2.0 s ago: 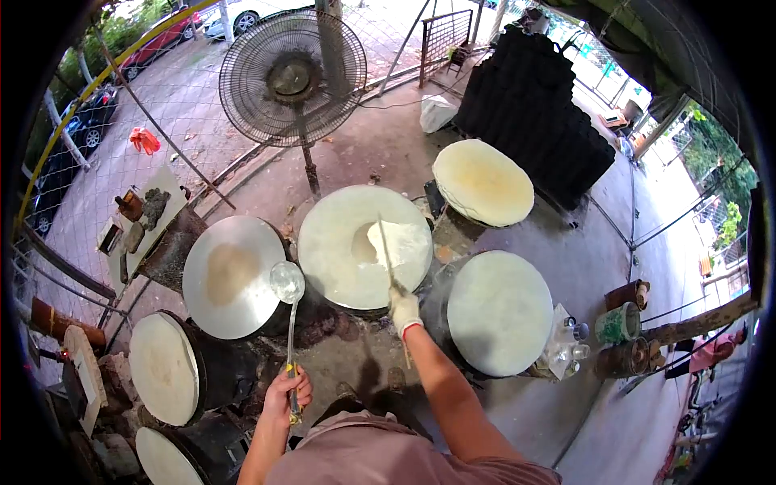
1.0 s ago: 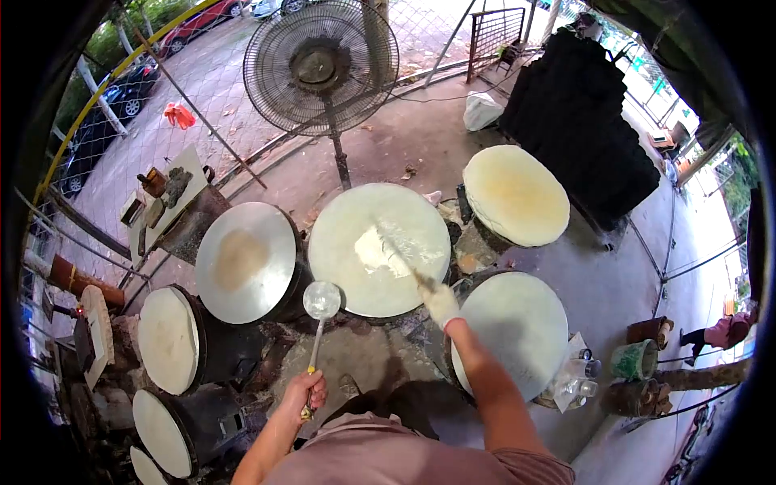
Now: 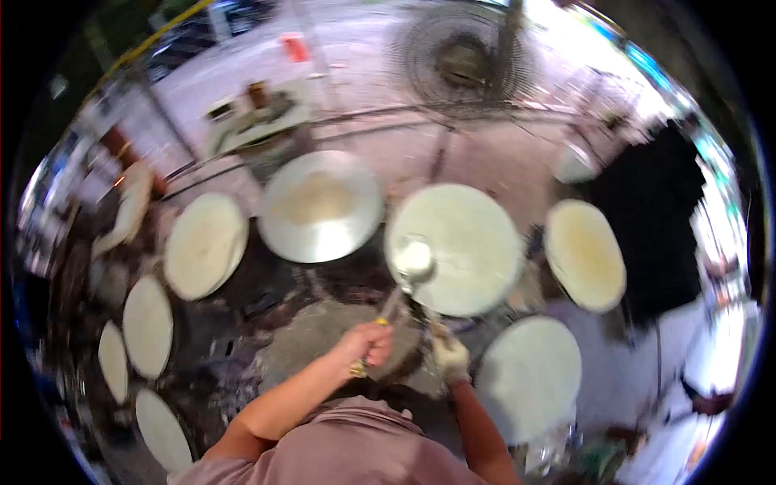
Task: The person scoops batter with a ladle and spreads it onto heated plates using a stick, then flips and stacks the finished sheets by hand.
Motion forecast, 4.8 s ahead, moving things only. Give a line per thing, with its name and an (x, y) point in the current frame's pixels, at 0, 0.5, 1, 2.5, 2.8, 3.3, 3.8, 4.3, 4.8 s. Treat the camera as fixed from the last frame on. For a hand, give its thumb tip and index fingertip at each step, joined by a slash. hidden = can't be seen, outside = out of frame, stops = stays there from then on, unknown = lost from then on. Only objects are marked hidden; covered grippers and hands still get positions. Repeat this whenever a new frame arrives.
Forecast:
metal ladle with yellow-trimmed handle: (396, 295) (208, 304) (134, 318) (323, 233) (328, 243) (248, 325) (207, 423) (216, 429) (229, 418)
flat wooden spreading stick: (434, 325) (307, 264) (222, 202) (578, 245) (566, 248) (267, 340) (230, 451) (232, 444) (239, 429)
round cooked batter sheet: (205, 245) (205, 245) (202, 246) (595, 245) (585, 253) (585, 253) (585, 253) hidden hidden
left hand: (387, 328)/(376, 337) (220, 333)/(219, 339) (144, 340)/(145, 338) (314, 269)/(322, 268) (322, 283)/(321, 289) (260, 364)/(260, 374) (223, 443)/(232, 443) (225, 439)/(231, 439) (235, 426)/(240, 424)
right hand: (440, 339)/(441, 330) (297, 281)/(307, 278) (215, 208)/(228, 206) (590, 254)/(589, 253) (565, 257)/(570, 258) (286, 343)/(283, 324) (219, 437)/(218, 429) (266, 332)/(271, 331) (258, 300)/(265, 299)

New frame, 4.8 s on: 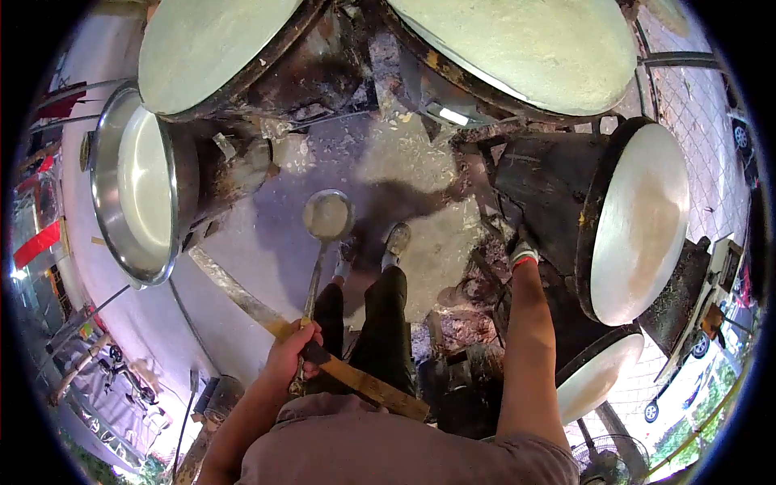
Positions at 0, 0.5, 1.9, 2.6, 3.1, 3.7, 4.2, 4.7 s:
metal ladle with yellow-trimmed handle: (316, 272) (319, 273) (371, 295) (382, 295) (361, 297) (203, 307) (107, 240) (129, 245)
flat wooden spreading stick: (306, 347) (309, 351) (348, 363) (359, 363) (336, 365) (217, 373) (132, 327) (147, 310)
left hand: (307, 325)/(316, 330) (310, 329)/(318, 333) (348, 340)/(352, 342) (361, 341)/(364, 343) (342, 344)/(344, 352) (229, 374)/(246, 364) (124, 308)/(133, 313) (130, 293)/(138, 287)
right hand: (522, 225)/(519, 228) (514, 228)/(517, 230) (496, 331)/(496, 332) (497, 330)/(497, 330) (477, 328)/(479, 324) (234, 446)/(221, 393) (169, 308)/(182, 283) (448, 133)/(456, 136)

